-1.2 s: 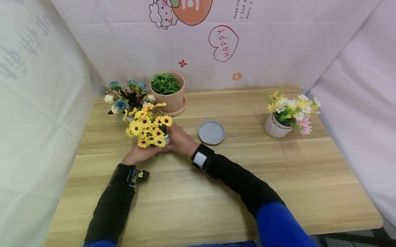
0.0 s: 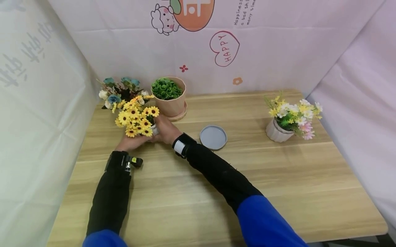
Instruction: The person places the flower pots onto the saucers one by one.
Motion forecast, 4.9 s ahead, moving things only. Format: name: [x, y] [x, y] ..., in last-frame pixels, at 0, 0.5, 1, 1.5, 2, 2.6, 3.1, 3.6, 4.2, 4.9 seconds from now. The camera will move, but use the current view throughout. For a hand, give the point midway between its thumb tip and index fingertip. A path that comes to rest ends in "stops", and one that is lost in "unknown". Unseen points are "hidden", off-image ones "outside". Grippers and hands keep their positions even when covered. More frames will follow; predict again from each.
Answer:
round grey saucer: [213, 137] [213, 137] [213, 137] [213, 137] [213, 137] [214, 138] [213, 138] [204, 142] [196, 144] [195, 144]
ribbed pot of white, yellow and pink flowers: [288, 121] [288, 121] [288, 121] [288, 121] [288, 121] [289, 120] [289, 120] [289, 120] [288, 119] [269, 119]
left hand: [154, 127] [152, 124] [148, 136] [174, 142] [207, 138] [216, 137] [214, 138] [205, 140] [197, 144] [196, 143]
right hand: [153, 129] [155, 122] [182, 130] [243, 142] [282, 133] [286, 124] [285, 121] [284, 121] [285, 122] [268, 125]

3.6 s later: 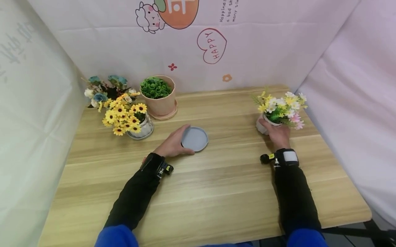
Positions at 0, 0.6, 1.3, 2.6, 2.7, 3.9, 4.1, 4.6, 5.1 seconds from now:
round grey saucer: [194, 139] [186, 142] [186, 142] [186, 142] [185, 142] hidden hidden hidden hidden
ribbed pot of white, yellow and pink flowers: [277, 115] [276, 114] [258, 115] [209, 118] [201, 120] [186, 130] [186, 131] [185, 130] [182, 124]
left hand: [196, 138] [188, 141] [187, 141] [187, 140] [187, 140] [189, 142] [188, 142] [188, 141] [184, 136]
right hand: [273, 116] [273, 117] [258, 121] [210, 127] [202, 129] [185, 137] [189, 145] [191, 144] [187, 141]

